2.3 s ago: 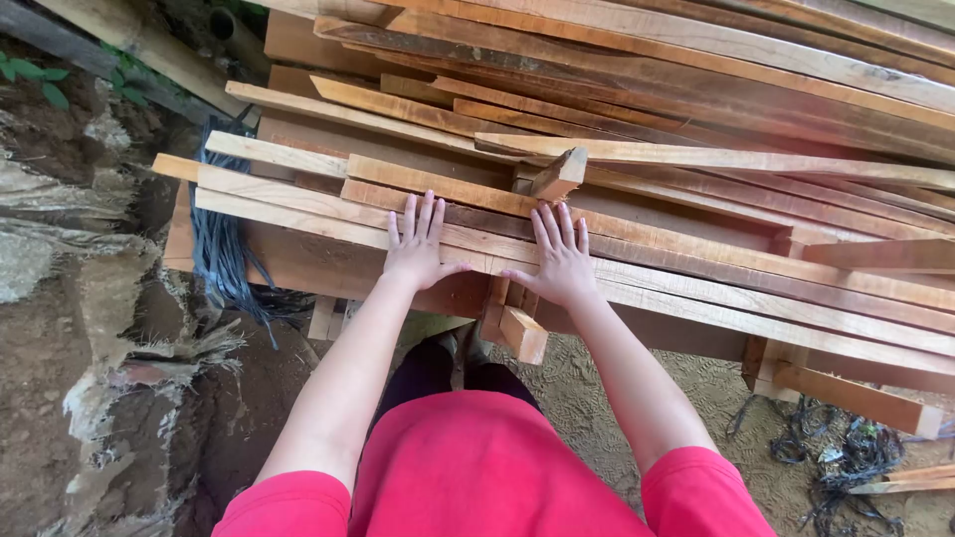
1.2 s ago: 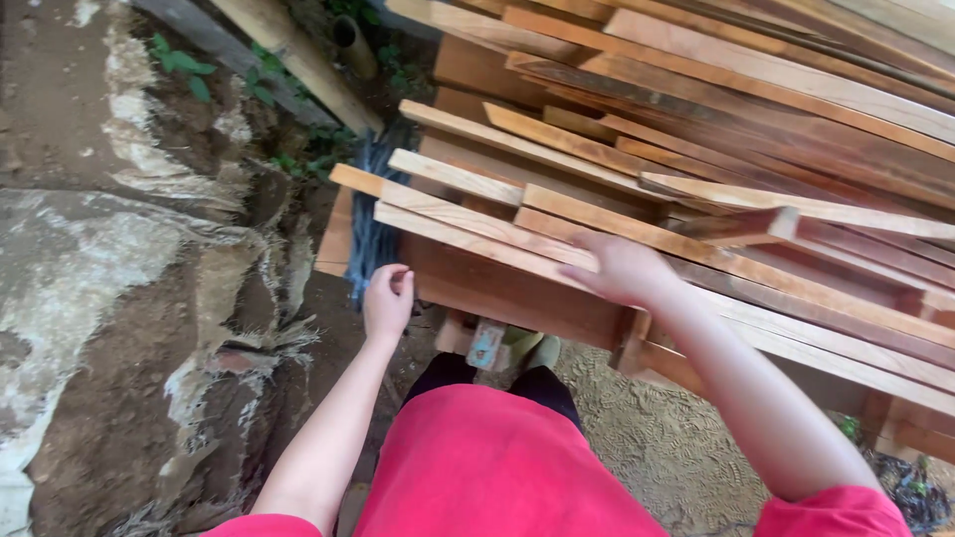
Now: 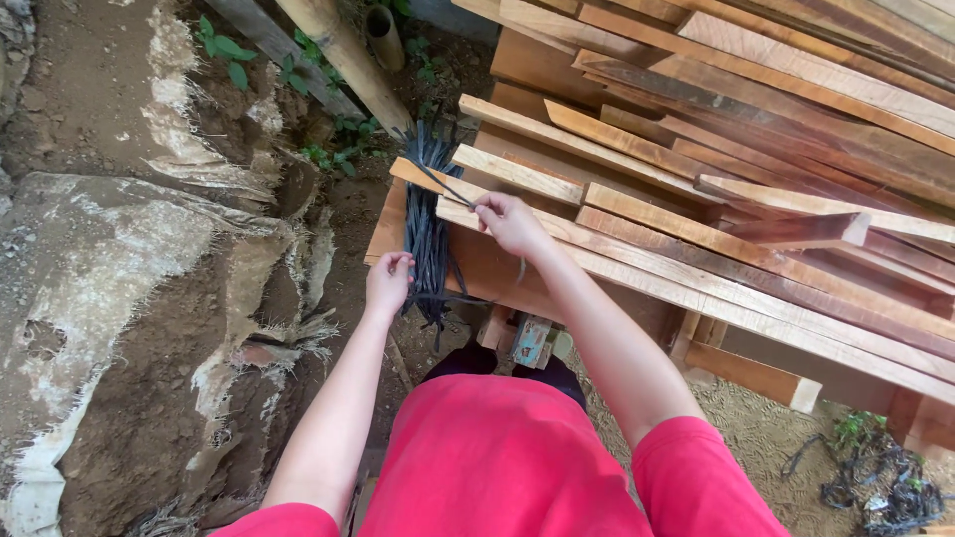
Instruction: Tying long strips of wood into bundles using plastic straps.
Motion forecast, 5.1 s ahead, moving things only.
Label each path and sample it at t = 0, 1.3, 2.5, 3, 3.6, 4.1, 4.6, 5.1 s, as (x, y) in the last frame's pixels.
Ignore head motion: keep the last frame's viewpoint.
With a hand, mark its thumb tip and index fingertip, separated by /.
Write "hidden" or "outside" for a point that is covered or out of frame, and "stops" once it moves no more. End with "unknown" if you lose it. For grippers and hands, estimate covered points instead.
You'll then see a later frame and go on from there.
dark plastic strap: (472, 206) (429, 251) (509, 241) (585, 195) (709, 231) (675, 260) (669, 263) (675, 312)
left hand: (405, 261)/(411, 258) (431, 278)/(428, 270) (447, 276)/(442, 274) (439, 259)/(436, 266) (536, 286)/(540, 288) (589, 305)/(597, 296) (602, 302)/(606, 293) (609, 310)/(603, 310)
right hand: (480, 210)/(472, 215) (421, 251)/(430, 252) (522, 246)/(515, 259) (586, 210)/(575, 214) (686, 185)/(689, 189) (661, 221)/(651, 221) (653, 209)/(656, 227) (682, 220)/(671, 228)

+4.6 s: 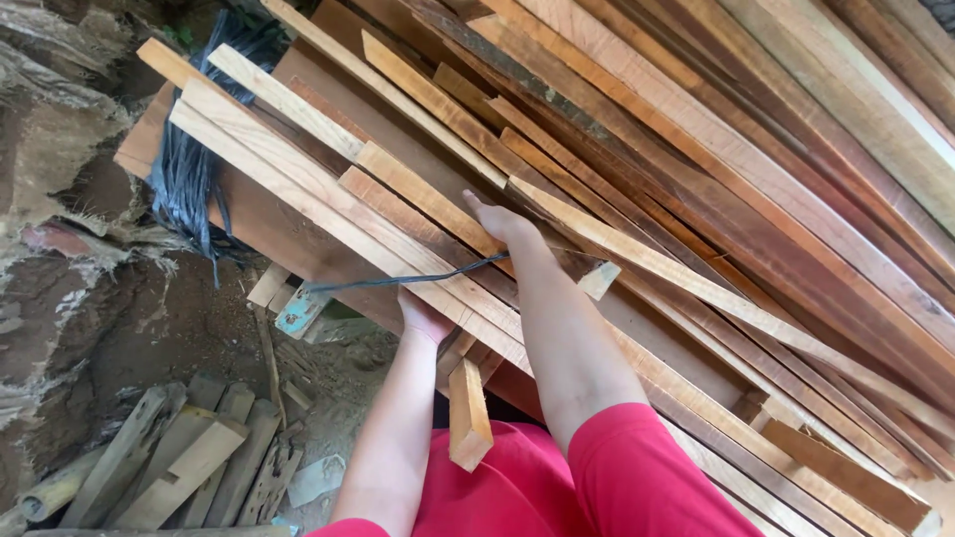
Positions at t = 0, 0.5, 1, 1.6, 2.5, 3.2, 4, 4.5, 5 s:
dark plastic strap: (492, 260) (475, 314) (471, 324) (475, 292) (487, 272) (465, 284) (463, 279) (474, 274) (457, 293)
left hand: (420, 284)/(429, 275) (422, 294)/(419, 293) (413, 325)/(430, 333) (470, 290)/(467, 328) (477, 232)/(474, 274) (513, 211)/(501, 243) (496, 227)/(491, 223) (496, 250)/(489, 235) (486, 247)/(484, 241)
right hand: (464, 189)/(487, 216) (486, 210)/(484, 218) (494, 299)/(489, 286) (496, 240)/(488, 244) (504, 234)/(495, 248) (487, 251)/(486, 260) (493, 241)/(496, 268) (493, 231)/(488, 249) (492, 254)/(492, 234)

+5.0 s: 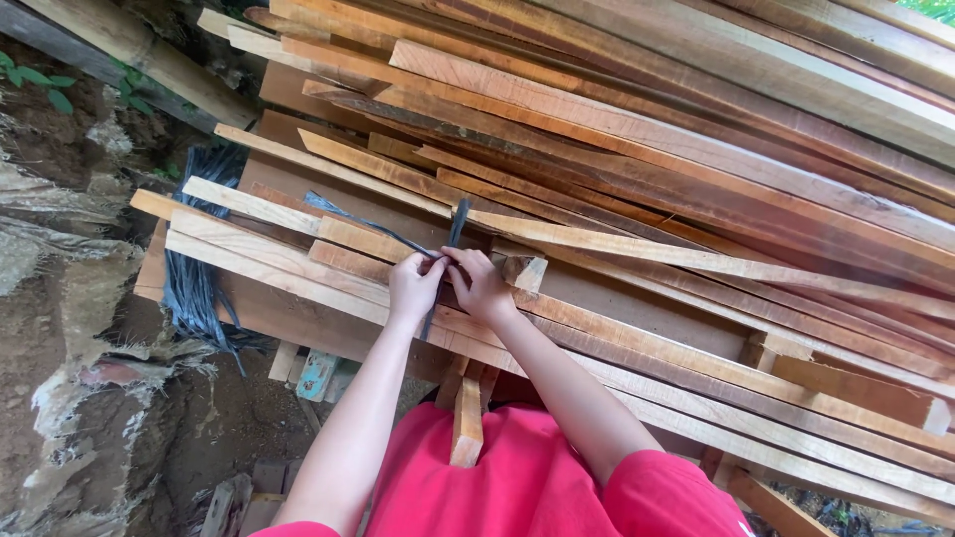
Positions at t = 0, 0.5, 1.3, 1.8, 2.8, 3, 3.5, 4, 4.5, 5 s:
dark plastic strap: (431, 310) (434, 297) (434, 296) (439, 294) (442, 289) (443, 288) (440, 298) (452, 282) (443, 295) (439, 299)
left hand: (447, 263)/(444, 259) (445, 262)/(444, 258) (446, 258)/(443, 257) (452, 250)/(450, 258) (457, 223)/(456, 233) (446, 218)/(453, 238) (435, 264)/(444, 277) (453, 291)/(451, 311) (452, 280)/(457, 257) (456, 240)/(448, 259)
right hand: (448, 268)/(442, 251) (455, 266)/(445, 248) (455, 264)/(447, 261) (458, 269)/(462, 269) (468, 294)/(469, 299) (464, 291)/(467, 297) (469, 236)/(453, 246) (452, 235)/(457, 245) (465, 227)/(457, 245) (464, 230)/(462, 244)

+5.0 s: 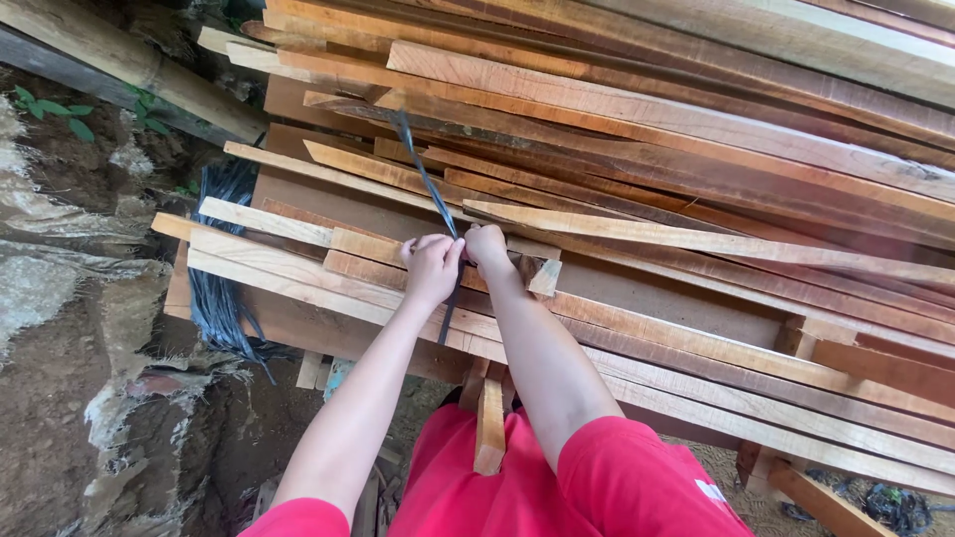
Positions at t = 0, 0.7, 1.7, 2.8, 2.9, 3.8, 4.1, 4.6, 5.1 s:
dark plastic strap: (452, 298) (464, 276) (467, 280) (454, 278) (454, 295) (458, 270) stops
left hand: (464, 238)/(458, 259) (472, 286)/(466, 296) (471, 285)/(468, 291) (461, 266)/(461, 287) (460, 250)/(464, 272) (467, 279)/(457, 302) (469, 280)/(462, 300) (458, 276)/(455, 302) (458, 274)/(457, 299)
right hand: (474, 226)/(473, 240) (468, 227)/(468, 247) (468, 257)/(465, 259) (463, 240)/(467, 255) (468, 246)/(468, 261) (467, 232)/(464, 238) (465, 256)/(463, 267) (469, 248)/(465, 264) (461, 257)/(461, 269)

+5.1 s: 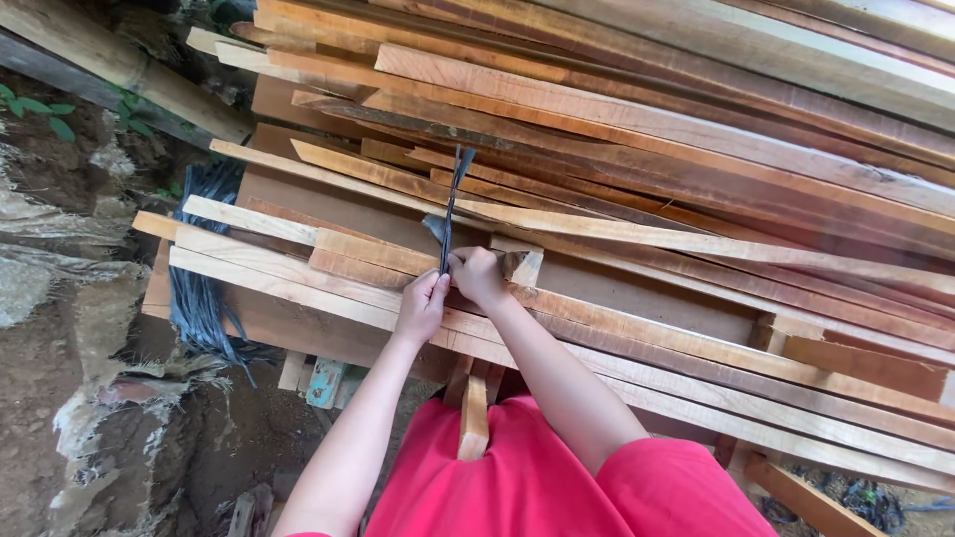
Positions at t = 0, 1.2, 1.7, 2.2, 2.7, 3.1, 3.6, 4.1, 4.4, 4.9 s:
dark plastic strap: (445, 272) (437, 283) (436, 285) stops
left hand: (447, 274)/(446, 299) (446, 199)/(444, 192) (433, 253)/(432, 252) (441, 250)/(436, 248) (440, 250)/(432, 246) (447, 249)/(437, 246) (446, 242)/(430, 251) (443, 230)/(436, 234) stops
right hand: (449, 259)/(449, 271) (439, 243)/(434, 245) (442, 238)/(436, 242) (448, 243)/(448, 240) (447, 258)/(447, 256) (444, 262)/(449, 258) (445, 268)/(447, 264) (453, 290)/(458, 284) (445, 279)/(461, 286) (448, 276)/(449, 273)

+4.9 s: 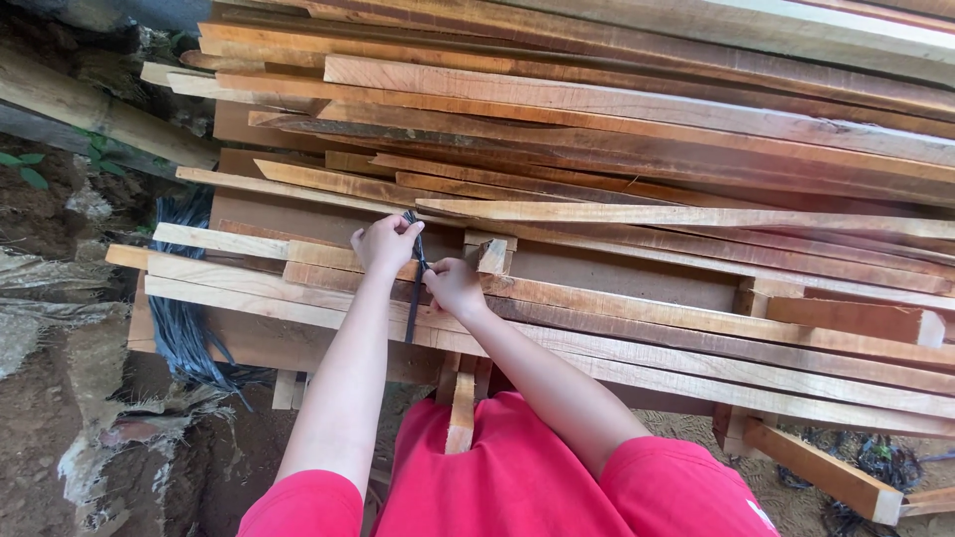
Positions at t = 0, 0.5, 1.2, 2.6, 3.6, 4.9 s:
dark plastic strap: (416, 292) (415, 293) (416, 296) (411, 268) stops
left hand: (420, 226)/(412, 233) (419, 231)/(409, 237) (415, 230)/(410, 237) (454, 358)/(412, 287) (448, 358)/(404, 283) (156, 331)/(158, 327)
right hand: (428, 277)/(429, 274) (428, 270)/(427, 289) (434, 276)/(427, 294) (497, 384)/(524, 302) (502, 363)/(517, 303) (144, 341)/(143, 327)

